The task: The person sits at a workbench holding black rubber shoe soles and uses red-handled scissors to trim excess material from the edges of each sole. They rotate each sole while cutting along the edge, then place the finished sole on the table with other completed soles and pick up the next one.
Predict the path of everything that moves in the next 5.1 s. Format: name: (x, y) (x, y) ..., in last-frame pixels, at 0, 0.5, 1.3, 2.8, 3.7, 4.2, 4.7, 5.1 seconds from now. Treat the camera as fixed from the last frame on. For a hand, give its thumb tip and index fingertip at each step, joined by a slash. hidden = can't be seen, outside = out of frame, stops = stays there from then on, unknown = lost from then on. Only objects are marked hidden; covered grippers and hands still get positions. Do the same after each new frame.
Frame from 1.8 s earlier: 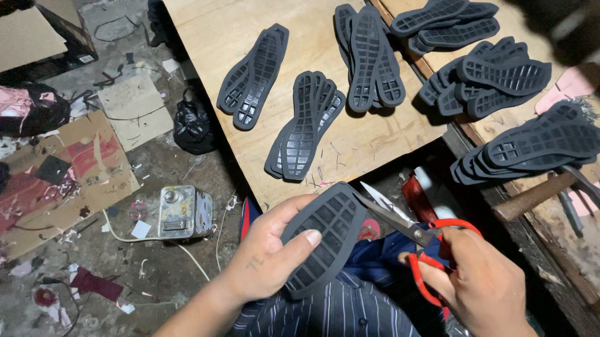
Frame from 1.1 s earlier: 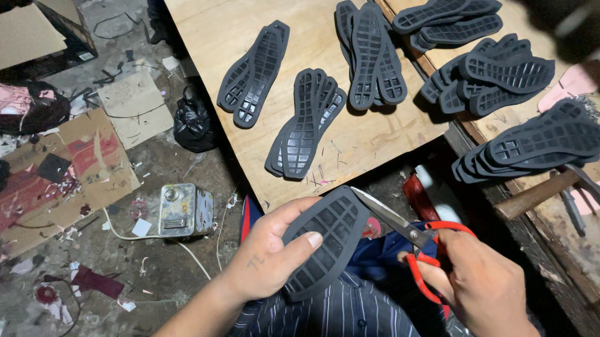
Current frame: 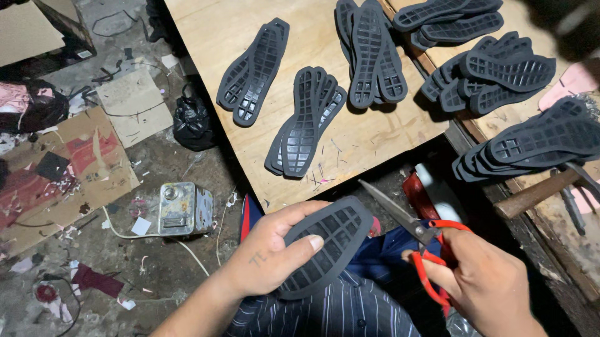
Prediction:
red-handled scissors: (421, 231) (485, 219) (405, 239) (408, 245) (390, 245) stops
black rubber shoe sole: (319, 250) (391, 239) (282, 214) (286, 211) (307, 212) (285, 203) (289, 206) (287, 209)
left hand: (317, 242)/(334, 213) (355, 306)/(343, 301) (300, 223)/(291, 171) (307, 232)/(314, 183) (296, 209)/(307, 164) (257, 189)/(281, 143) (256, 186)/(285, 152) (252, 187)/(281, 152)
right hand: (412, 265)/(440, 240) (426, 252)/(430, 239) (388, 268)/(420, 239) (394, 275)/(412, 250) (367, 280)/(365, 255) (378, 275)/(403, 239) (377, 279)/(400, 246) (376, 279)/(397, 248)

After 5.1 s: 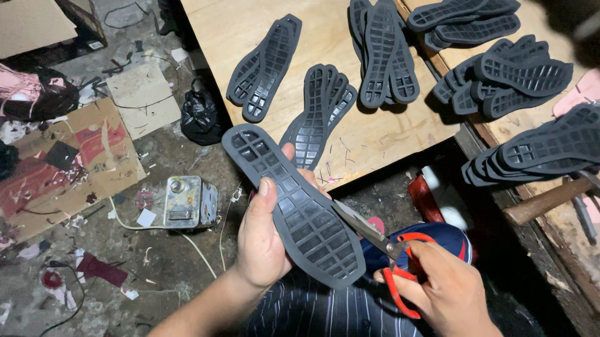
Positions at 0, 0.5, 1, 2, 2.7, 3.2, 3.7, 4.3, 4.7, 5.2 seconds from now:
red-handled scissors: (392, 249) (393, 249) (390, 249) (388, 249) (390, 245) (388, 243) (389, 240) (413, 238) (421, 246) (425, 247)
black rubber shoe sole: (295, 206) (298, 208) (305, 212) (311, 217) (321, 210) (327, 217) (343, 227) (328, 241) (321, 249) (321, 256)
left hand: (261, 183)/(291, 149) (267, 182)/(296, 152) (280, 189)/(308, 157) (295, 203)/(313, 170) (302, 201)/(337, 183) (290, 191)/(328, 174) (307, 209)/(348, 200) (315, 197)/(355, 219) (312, 203)/(346, 229) (321, 212)/(360, 228)
right hand: (381, 280)/(403, 250) (383, 282)/(405, 252) (381, 281)/(404, 251) (373, 281)/(400, 252) (379, 273)/(386, 246) (373, 276)/(387, 241) (371, 265)/(399, 243) (399, 269)/(432, 239) (408, 277)/(443, 251) (419, 277)/(450, 250)

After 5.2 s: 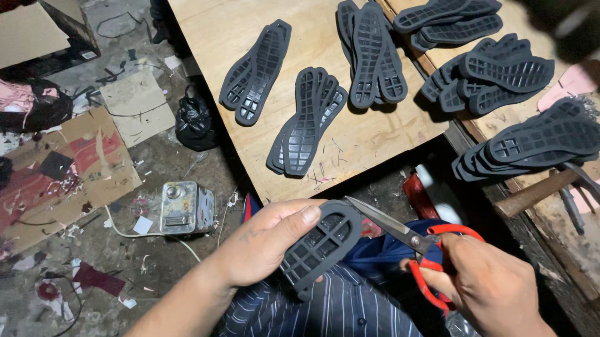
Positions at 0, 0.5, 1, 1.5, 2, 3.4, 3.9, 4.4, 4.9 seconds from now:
red-handled scissors: (417, 242) (417, 240) (415, 242) (412, 245) (410, 238) (401, 243) (396, 244) (390, 244) (403, 240)
black rubber shoe sole: (314, 253) (321, 239) (323, 240) (321, 244) (345, 270) (266, 199) (274, 202) (285, 206) (274, 178)
left hand: (313, 210)/(351, 224) (318, 211)/(327, 203) (321, 214)/(325, 202) (323, 219)/(327, 214) (359, 259)/(355, 242) (289, 204)/(292, 168) (305, 210)/(308, 174) (318, 221)/(323, 191) (299, 193)/(309, 180)
right hand: (412, 272)/(441, 244) (419, 271)/(444, 238) (420, 273)/(443, 236) (416, 277)/(437, 241) (387, 280)/(388, 244) (386, 273)/(417, 243) (386, 272)/(415, 244) (382, 273)/(410, 247) (391, 267)/(408, 247)

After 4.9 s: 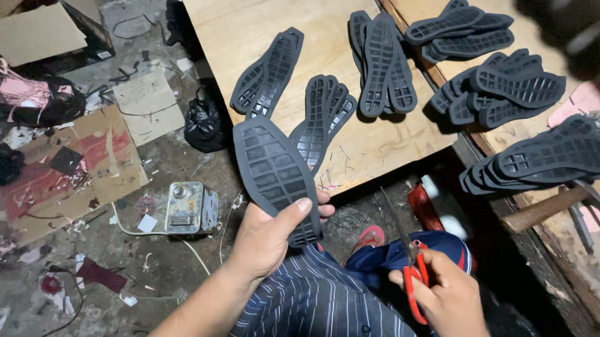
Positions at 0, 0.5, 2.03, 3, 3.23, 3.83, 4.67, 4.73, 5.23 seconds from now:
red-handled scissors: (408, 251) (395, 265) (436, 246) (442, 254) (446, 258) (380, 189) (398, 239) stops
black rubber shoe sole: (281, 183) (294, 196) (285, 84) stops
black rubber shoe sole: (315, 124) (315, 124) (315, 124) (315, 124) (314, 131) (340, 189) (317, 200) (317, 200) (323, 210)
left hand: (307, 199)/(317, 187) (313, 209)/(326, 195) (502, 313)/(521, 304) (349, 183)/(336, 152) (316, 170)/(303, 145) (343, 215)/(343, 185) (286, 166)/(329, 158) (286, 169)/(325, 158) (290, 176)/(322, 159)
right hand: (394, 277)/(412, 258) (383, 286)/(393, 275) (420, 252)/(438, 252) (426, 259)/(444, 254) (430, 265)/(449, 262) (361, 216)/(365, 201) (383, 273)/(413, 238) (384, 271)/(414, 237) (388, 268)/(415, 239)

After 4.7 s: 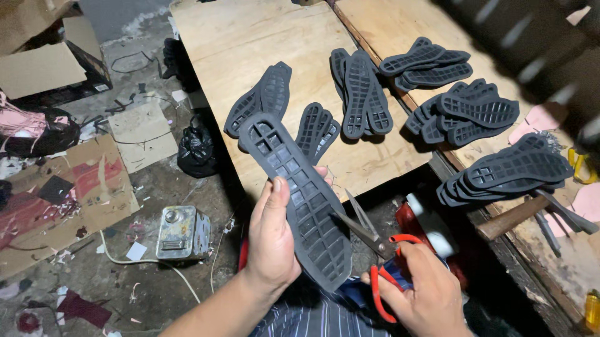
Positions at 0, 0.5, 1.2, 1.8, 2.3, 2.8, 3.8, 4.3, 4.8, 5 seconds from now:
red-handled scissors: (382, 248) (380, 248) (397, 251) (402, 260) (403, 258) (388, 276) (388, 271) (383, 267) stops
black rubber shoe sole: (300, 198) (304, 206) (313, 182) (369, 240) (342, 212) (301, 183) (291, 183) (298, 189) (298, 195) (301, 209)
left hand: (275, 181)/(310, 172) (279, 187)/(307, 172) (330, 213)/(335, 191) (337, 234)/(345, 230) (332, 221)/(338, 186) (305, 203)/(303, 160) (299, 203)/(290, 161) (308, 209)/(301, 168) (302, 208)/(301, 182) (303, 215)/(300, 194)
right hand: (370, 279)/(396, 245) (374, 276)/(397, 247) (389, 283)/(381, 256) (368, 285)/(377, 240) (384, 294)/(393, 249) (379, 315)/(397, 274) (375, 300)/(402, 274) (374, 299)/(398, 268) stops

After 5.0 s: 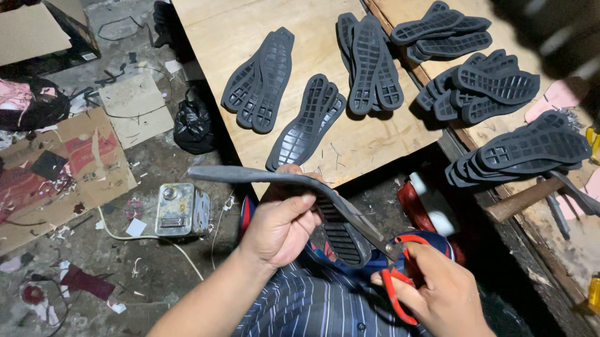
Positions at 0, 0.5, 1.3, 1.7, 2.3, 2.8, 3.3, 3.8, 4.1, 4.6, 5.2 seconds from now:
red-handled scissors: (390, 249) (389, 250) (385, 248) (385, 248) (382, 245) (386, 250) (384, 251) (386, 250) (386, 247) (401, 240) (380, 252)
black rubber shoe sole: (307, 192) (311, 188) (316, 197) (323, 203) (330, 214) (322, 208) (326, 216) (329, 217) (332, 218) (339, 200) (326, 214)
left hand: (307, 197)/(304, 174) (311, 196)/(315, 175) (315, 205)/(321, 185) (319, 210)/(332, 199) (330, 220)/(345, 209) (312, 205)/(323, 183) (320, 213)/(332, 191) (323, 221)/(335, 195) (327, 228)/(338, 198) (330, 223)/(341, 204) (319, 210)/(323, 186)
right hand: (379, 280)/(403, 248) (378, 283)/(400, 249) (376, 280)/(397, 250) (383, 276)/(399, 247) (382, 274)/(398, 245) (372, 279)/(394, 250) (369, 284)/(393, 250) (371, 282)/(392, 249) (372, 278)/(397, 246) (383, 271)/(397, 242) (361, 282)/(377, 251)

